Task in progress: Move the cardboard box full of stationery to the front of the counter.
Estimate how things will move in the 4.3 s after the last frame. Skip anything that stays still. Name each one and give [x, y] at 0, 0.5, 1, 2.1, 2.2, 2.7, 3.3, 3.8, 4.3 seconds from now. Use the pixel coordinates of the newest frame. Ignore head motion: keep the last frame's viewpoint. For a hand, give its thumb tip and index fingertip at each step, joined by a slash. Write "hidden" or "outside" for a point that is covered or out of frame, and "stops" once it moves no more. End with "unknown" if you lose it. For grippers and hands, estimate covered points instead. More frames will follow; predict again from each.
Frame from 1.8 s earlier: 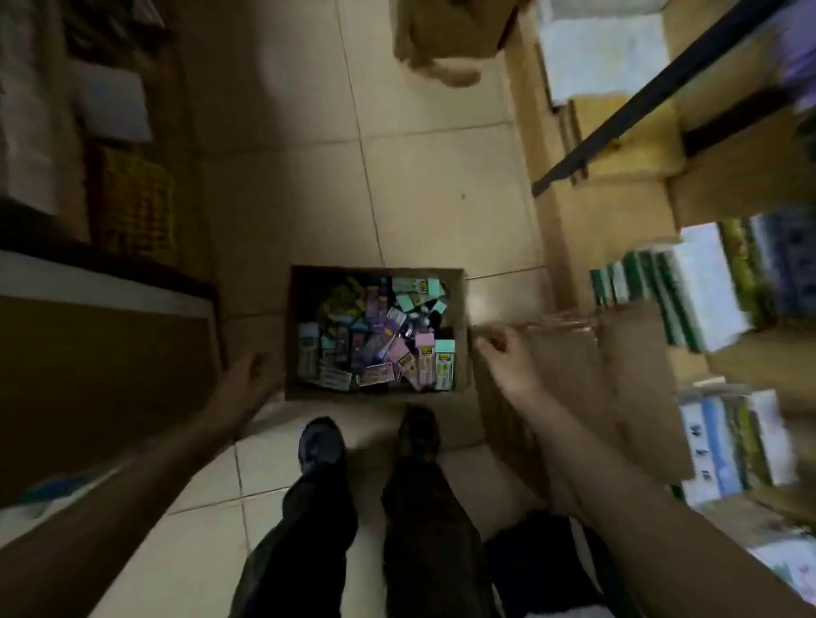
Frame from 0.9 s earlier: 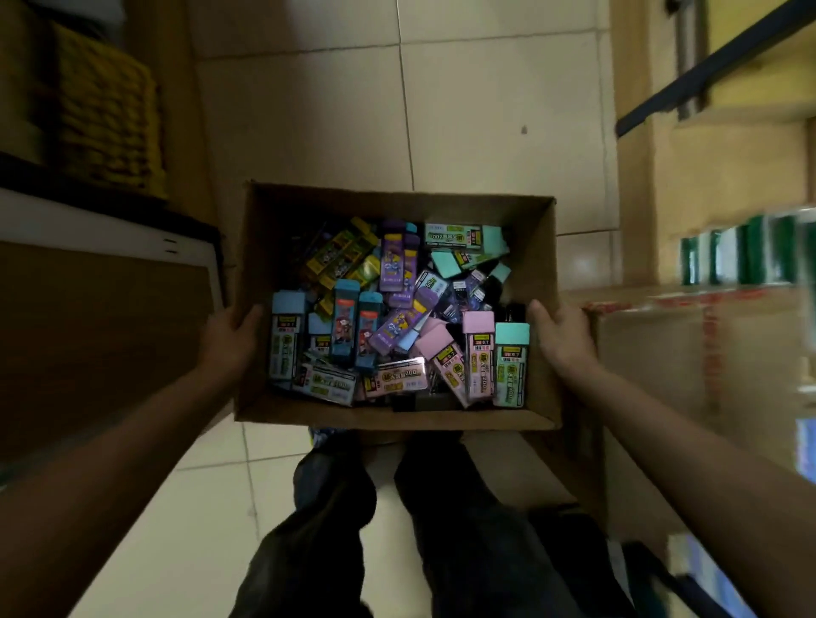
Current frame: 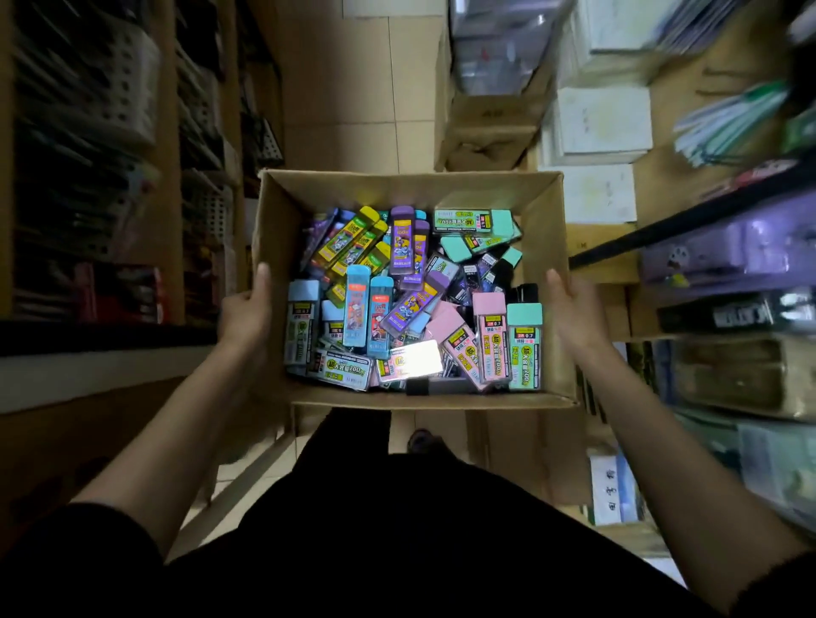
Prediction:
open cardboard box of stationery: [413, 291] [392, 1] outside outside outside outside outside outside outside
purple pencil lead case: [402, 241] outside outside outside outside outside outside outside outside
purple pencil lead case: [418, 252] outside outside outside outside outside outside outside outside
pair of yellow pencil lead cases: [351, 243] outside outside outside outside outside outside outside outside
wide pink pencil lead case: [491, 338] [475, 37] outside outside outside outside outside outside outside
wide pink pencil lead case: [460, 347] [443, 62] outside outside outside outside outside outside outside
blue pencil lead case: [357, 306] [334, 37] outside outside outside outside outside outside outside
blue pencil lead case: [380, 316] [360, 57] outside outside outside outside outside outside outside
wide mint green pencil lead case: [524, 347] [510, 20] outside outside outside outside outside outside outside
left hand: [264, 264]/[279, 300] outside/[248, 31] outside outside outside outside outside outside outside
right hand: [549, 269]/[539, 291] outside/[520, 19] outside outside outside outside outside outside outside

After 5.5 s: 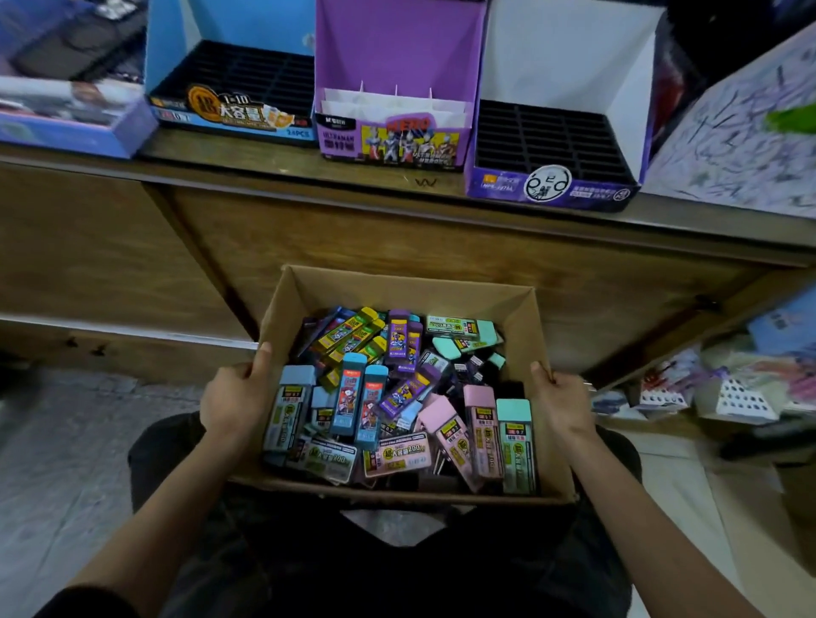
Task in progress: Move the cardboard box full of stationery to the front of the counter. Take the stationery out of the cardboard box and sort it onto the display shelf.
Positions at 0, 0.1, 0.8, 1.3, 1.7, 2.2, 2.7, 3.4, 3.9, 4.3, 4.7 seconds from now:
open cardboard box of stationery: [408, 389] [408, 386] [396, 313] stops
purple pencil lead case: [398, 336] [400, 336] [401, 328] [434, 343] [456, 327] [430, 288] [400, 211] outside [346, 55] [334, 14] hidden
purple pencil lead case: [413, 345] [415, 346] [420, 347] [423, 347] [438, 330] [407, 292] [379, 210] [293, 109] [295, 127] [322, 118] [358, 7]
pair of yellow pencil lead cases: [348, 334] [350, 333] [367, 334] [369, 343] [369, 323] [374, 290] [349, 217] [251, 113] [255, 130] [282, 117] [264, 131]
blue pencil lead case: [348, 394] [349, 393] [348, 377] stops
blue pencil lead case: [371, 406] [373, 405] [374, 381] stops
left hand: [266, 343]/[270, 390] [272, 344]/[271, 384] [365, 339]/[347, 329] [381, 360]/[357, 342] [381, 331]/[375, 329] [411, 287]/[417, 284] [398, 206]/[395, 195] [281, 79]/[284, 73] [278, 99]/[281, 95] [308, 85]/[309, 78] [267, 85]/[282, 87]
right hand: [535, 363]/[531, 394] [533, 365]/[530, 393] [387, 337]/[417, 327] [421, 349]/[423, 339] [440, 333]/[437, 318] [413, 295]/[417, 282] [397, 219]/[394, 176] outside [355, 42]/[363, 36] [332, 20]/[328, 35] outside

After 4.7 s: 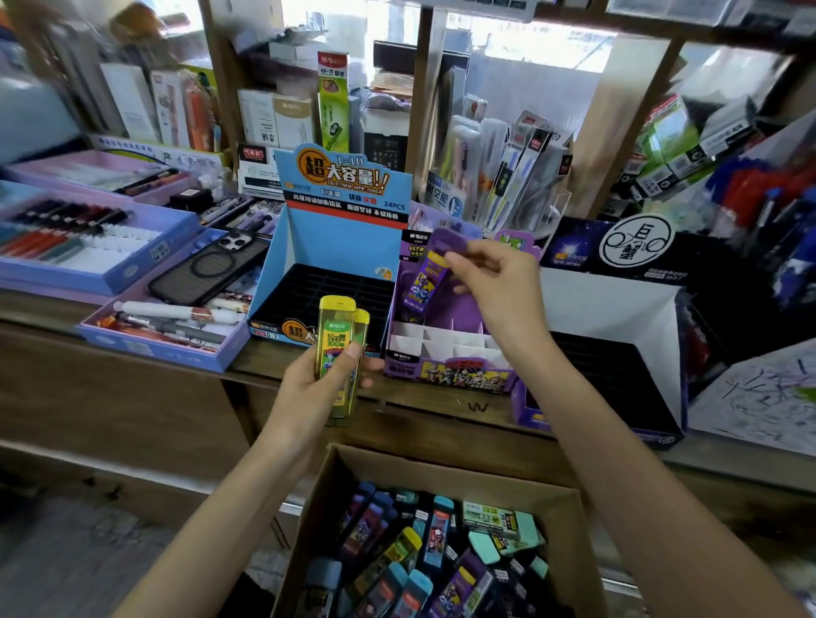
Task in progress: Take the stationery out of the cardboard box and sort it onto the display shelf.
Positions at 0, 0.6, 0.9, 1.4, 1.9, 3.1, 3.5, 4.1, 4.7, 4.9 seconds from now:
purple pencil lead case: [428, 274] [414, 300] [408, 297] stops
pair of yellow pencil lead cases: [338, 353] [353, 361] [396, 359] [472, 262] [452, 283] [435, 297] stops
blue pencil lead case: [412, 595] [412, 595] [412, 595] [412, 595] [412, 595] [412, 595] outside [409, 613] [396, 597] [404, 595]
left hand: [355, 343]/[364, 337] [375, 362]/[380, 350] [421, 370]/[414, 353] [409, 334]/[381, 289] [413, 344]/[389, 305] [409, 535]/[408, 512] outside/[404, 574] outside/[388, 586] [398, 587]/[397, 573] [407, 580]/[409, 559]
right hand: [448, 256]/[444, 249] [418, 292]/[435, 305] [407, 322]/[402, 326] [478, 243]/[487, 232] [460, 261]/[459, 250] [499, 521]/[489, 495] outside/[516, 576] outside/[461, 601] outside outside/[499, 600]

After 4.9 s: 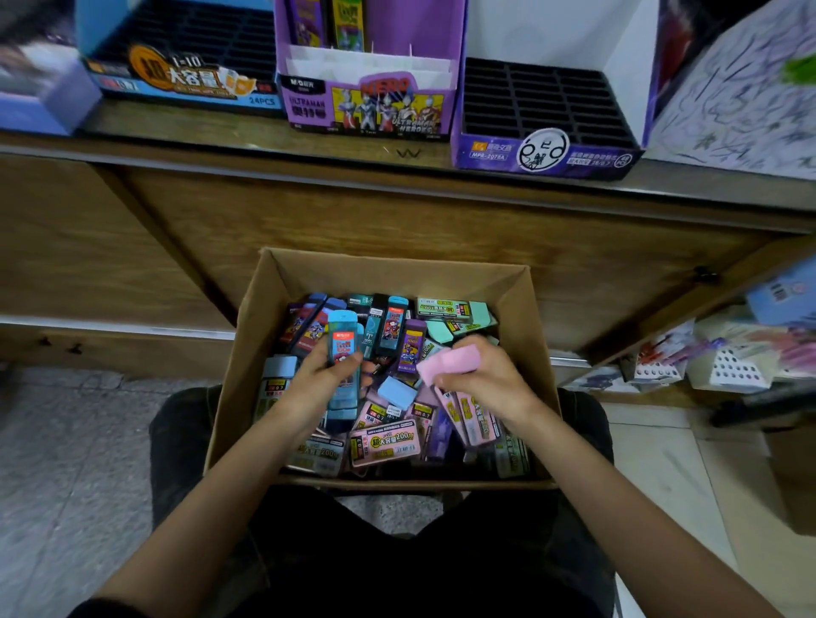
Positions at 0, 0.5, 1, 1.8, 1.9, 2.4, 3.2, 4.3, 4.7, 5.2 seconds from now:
wide pink pencil lead case: [472, 398] [450, 345] [449, 310] outside outside outside outside stops
wide pink pencil lead case: [445, 398] [425, 333] [421, 295] [402, 92] [401, 87] [398, 94] [442, 54] outside outside outside
blue pencil lead case: [342, 363] [388, 337] [386, 298] [333, 78] [332, 72] [334, 78] [373, 36] [373, 22] [381, 25] [398, 74]
blue pencil lead case: [356, 363] hidden hidden hidden hidden hidden hidden [397, 29] [406, 31] [364, 28]
slim violet lead case with black cap: hidden [402, 380] [393, 317] [347, 121] [346, 115] [344, 122] [379, 88] [373, 77] [382, 77] [376, 108]
left hand: [359, 354]/[361, 340] [424, 359]/[410, 327] [427, 307]/[417, 290] [387, 105]/[378, 72] [387, 102]/[376, 67] [384, 112]/[375, 70] [422, 71]/[409, 36] [410, 46]/[411, 61] [418, 39]/[418, 64] [414, 74]/[425, 55]
right hand: [435, 384]/[448, 358] [419, 311]/[427, 298] [432, 268]/[433, 269] outside outside outside outside/[453, 36] [511, 8]/[504, 25] [524, 31]/[528, 73] [409, 47]/[412, 30]

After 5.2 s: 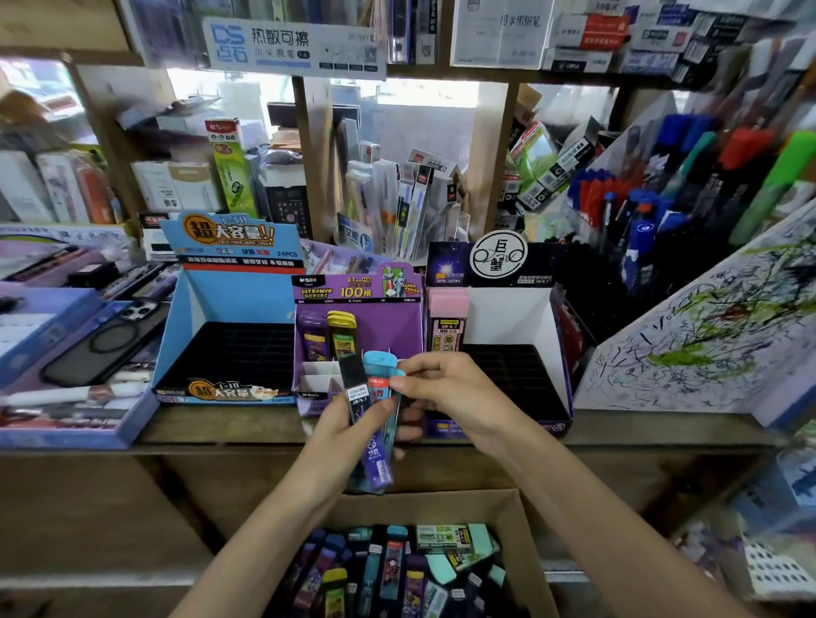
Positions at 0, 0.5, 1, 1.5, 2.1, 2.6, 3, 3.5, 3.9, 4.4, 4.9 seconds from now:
blue pencil lead case: [380, 405] [384, 358] [374, 338] [363, 328] [363, 328] hidden hidden hidden hidden hidden hidden
blue pencil lead case: [357, 373] [330, 371] [310, 382] [359, 378] [379, 321] [377, 334] stops
slim violet lead case with black cap: [366, 422] [324, 401] [301, 413] [344, 399] [298, 423] [303, 419] [311, 402] [275, 295] [208, 293] [213, 305] [215, 311]
left hand: [392, 398]/[399, 379] [339, 379]/[341, 362] [315, 388]/[322, 376] [361, 378]/[366, 365] [298, 385]/[299, 393] [306, 392]/[319, 390] [312, 382]/[321, 380] [223, 405]/[209, 370] [194, 421]/[190, 403] [190, 426]/[186, 401] [191, 423]/[187, 398]
right hand: [387, 382]/[388, 373] [406, 318]/[404, 313] [379, 322]/[375, 309] [361, 340]/[355, 333] [388, 292]/[384, 281] [381, 314]/[378, 300] [317, 342]/[313, 340] [267, 262]/[264, 249] [176, 274]/[176, 263] [184, 279]/[180, 265] [186, 297]/[198, 299]

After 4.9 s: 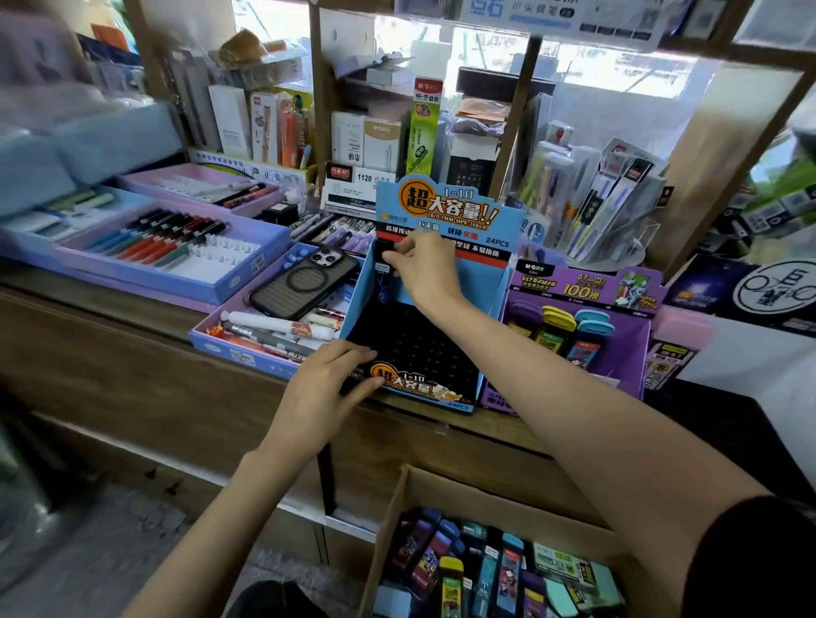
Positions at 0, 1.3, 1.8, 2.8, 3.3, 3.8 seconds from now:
slim violet lead case with black cap: [385, 273] [362, 262] stops
wide mint green pencil lead case: hidden hidden outside outside [585, 577] [722, 415]
yellow pencil lead case: [450, 587] [450, 587] outside [459, 592] [527, 565] [596, 444]
slim dark lead case with black cap: hidden hidden hidden [492, 575] [572, 532] [656, 421]
left hand: [378, 381]/[375, 355] outside outside/[449, 598] outside/[484, 596] [588, 613]/[569, 552] [644, 452]/[647, 446]
right hand: [385, 255]/[394, 260] outside outside outside [605, 538]/[599, 523] [788, 384]/[784, 380]

